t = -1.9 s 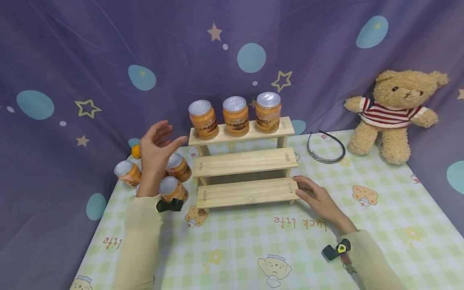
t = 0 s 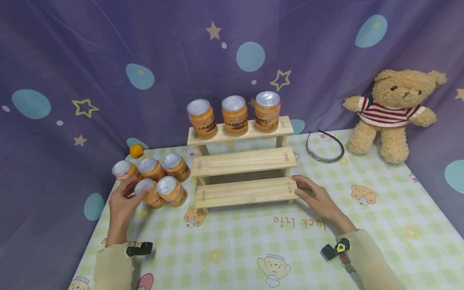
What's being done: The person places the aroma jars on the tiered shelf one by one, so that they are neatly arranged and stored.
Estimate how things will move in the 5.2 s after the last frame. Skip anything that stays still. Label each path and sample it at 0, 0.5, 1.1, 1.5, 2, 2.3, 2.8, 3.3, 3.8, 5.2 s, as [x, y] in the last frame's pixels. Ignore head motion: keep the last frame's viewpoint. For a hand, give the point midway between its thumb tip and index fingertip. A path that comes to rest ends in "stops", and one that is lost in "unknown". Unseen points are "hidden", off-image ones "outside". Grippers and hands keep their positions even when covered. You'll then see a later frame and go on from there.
orange aroma jar with silver lid: [150, 193] [149, 193] [150, 193] [148, 193] [141, 192] [139, 189] [135, 182] [134, 174] [144, 167] [197, 154]
left hand: [138, 183] [142, 187] [141, 188] [140, 188] [131, 186] [129, 184] [127, 177] [126, 168] [135, 160] [190, 146]

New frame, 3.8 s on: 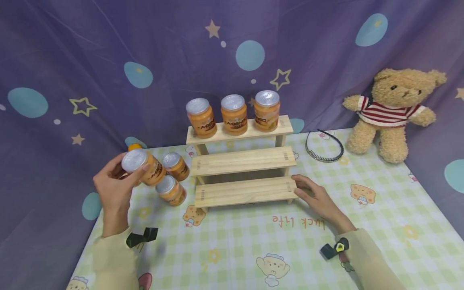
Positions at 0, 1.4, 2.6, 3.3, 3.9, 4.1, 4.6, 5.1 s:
orange aroma jar with silver lid: [143, 167] [197, 153] [245, 149] [263, 148] [270, 147] stops
left hand: [134, 159] [189, 146] [242, 141] [260, 141] [271, 141] stops

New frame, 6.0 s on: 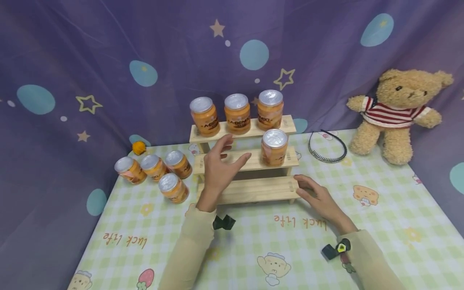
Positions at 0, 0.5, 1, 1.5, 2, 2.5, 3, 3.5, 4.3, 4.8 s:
orange aroma jar with silver lid: [173, 188] [173, 188] [173, 188] [173, 188] [174, 188] [174, 188] [173, 188] [170, 186] [169, 174] [180, 168]
left hand: [236, 145] [206, 151] [177, 160] [160, 175] [164, 184] [164, 183] [164, 183] [159, 181] [160, 169] [170, 161]

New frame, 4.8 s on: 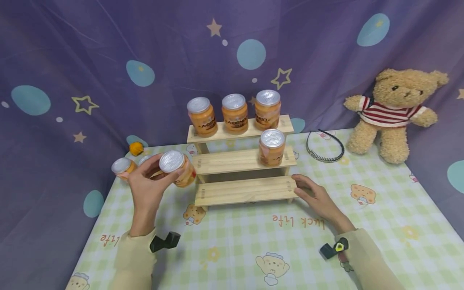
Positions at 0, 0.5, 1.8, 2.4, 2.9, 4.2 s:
orange aroma jar with silver lid: [178, 168] [195, 161] [237, 151] stops
left hand: [168, 162] [185, 154] [233, 142] [234, 142] [227, 142] [158, 157]

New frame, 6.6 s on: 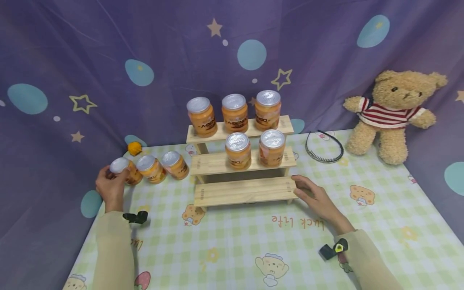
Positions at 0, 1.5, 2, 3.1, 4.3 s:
orange aroma jar with silver lid: [125, 172] [112, 174] [118, 168] [156, 160] [206, 154]
left hand: [115, 167] [103, 168] [107, 162] [147, 154] [197, 147]

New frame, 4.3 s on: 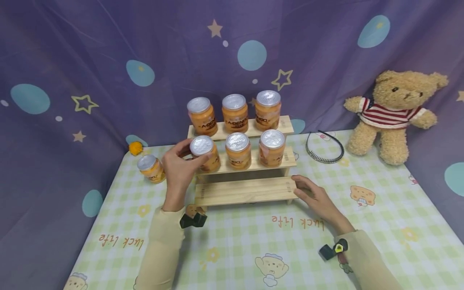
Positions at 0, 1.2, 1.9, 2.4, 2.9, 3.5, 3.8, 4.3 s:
left hand: [198, 147] [169, 143] [136, 151] [133, 157] [141, 162] [144, 163] [143, 162] [139, 163]

